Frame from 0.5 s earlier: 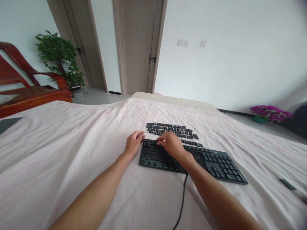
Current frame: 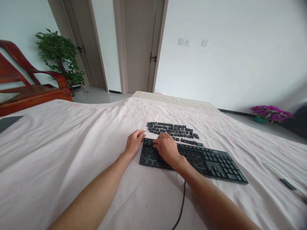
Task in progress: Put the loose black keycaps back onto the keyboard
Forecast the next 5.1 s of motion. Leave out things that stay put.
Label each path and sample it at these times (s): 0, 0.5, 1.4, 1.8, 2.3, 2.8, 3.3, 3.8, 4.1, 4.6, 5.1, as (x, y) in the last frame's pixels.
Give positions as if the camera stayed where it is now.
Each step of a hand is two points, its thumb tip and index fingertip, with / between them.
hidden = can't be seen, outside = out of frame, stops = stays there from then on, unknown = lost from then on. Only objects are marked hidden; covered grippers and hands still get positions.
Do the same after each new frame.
small black keycap: hidden hidden hidden (166, 138) (164, 136) (163, 137) (162, 137) (160, 140) (157, 145) stops
right hand: (155, 145)/(154, 145) (155, 144)/(155, 146) (155, 151)/(154, 150) (168, 135)/(167, 137) (165, 136)/(165, 136) (164, 138)/(163, 139) (163, 138)/(162, 136) (161, 139)/(160, 140) (158, 145)/(158, 146) (159, 146)/(159, 149) (158, 151)/(157, 150)

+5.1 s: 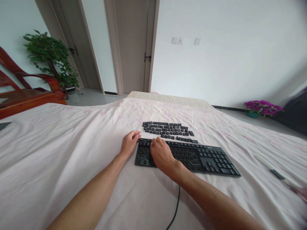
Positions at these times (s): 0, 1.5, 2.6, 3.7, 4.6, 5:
small black keycap: (163, 136) (163, 136) (160, 137) (156, 145) stops
right hand: (153, 150)/(152, 150) (164, 135)/(164, 135) (161, 135)/(161, 137) (158, 146)/(157, 144) (158, 145)/(158, 146) (158, 147)/(156, 149)

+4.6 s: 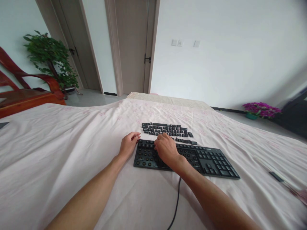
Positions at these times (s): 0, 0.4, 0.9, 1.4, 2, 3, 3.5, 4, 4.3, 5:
small black keycap: hidden hidden hidden (166, 138) (165, 137) (161, 143) (160, 147) stops
right hand: (157, 146)/(157, 147) (157, 148)/(155, 150) (159, 150)/(156, 151) (168, 135)/(167, 138) (166, 136)/(166, 137) (162, 145)/(160, 143) (162, 147)/(161, 147) (161, 147)/(160, 149) (163, 152)/(160, 151) (171, 136)/(170, 139)

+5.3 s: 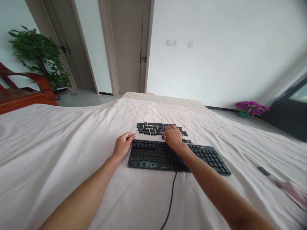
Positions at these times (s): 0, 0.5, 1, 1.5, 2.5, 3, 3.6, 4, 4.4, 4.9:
small black keycap: (164, 137) (159, 135) (157, 141) (158, 146) stops
right hand: (165, 136)/(164, 137) (160, 136)/(160, 135) (159, 142)/(158, 141) (160, 147)/(158, 146) (159, 146)/(158, 147) (159, 147)/(159, 149) (163, 155)/(158, 149) (171, 136)/(169, 138) (169, 136)/(168, 137) (167, 137)/(168, 138)

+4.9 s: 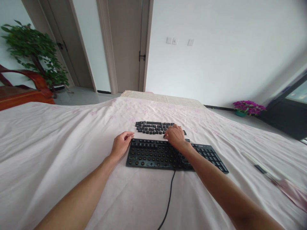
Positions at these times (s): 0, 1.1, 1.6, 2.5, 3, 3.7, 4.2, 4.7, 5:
small black keycap: (166, 137) (159, 136) (162, 145) (160, 146) stops
small black keycap: (171, 138) (171, 138) (171, 138) (171, 138) (171, 138) (171, 138) (170, 137) (168, 136) (162, 135)
right hand: (166, 136)/(166, 137) (160, 137)/(159, 136) (164, 146)/(162, 144) (161, 147)/(162, 150) (164, 152)/(161, 150) (172, 136)/(172, 135) (170, 137)/(170, 137) (169, 137)/(168, 137) (161, 137)/(160, 134)

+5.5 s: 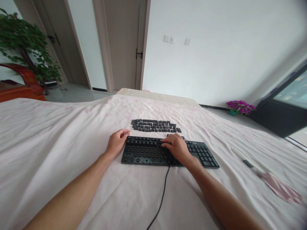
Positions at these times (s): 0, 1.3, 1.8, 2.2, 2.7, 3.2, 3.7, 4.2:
left hand: (129, 134)/(131, 132) (128, 134)/(130, 132) (129, 134)/(130, 132) (129, 134)/(130, 132) (129, 134)/(130, 132) (129, 134)/(130, 132) (134, 134)/(136, 127) (133, 133)/(136, 128)
right hand: (163, 144)/(161, 142) (162, 145)/(158, 143) (161, 143)/(159, 144) (161, 143)/(159, 145) (164, 147)/(158, 143) (177, 143)/(167, 136) (203, 142)/(203, 139) (213, 143)/(208, 142)

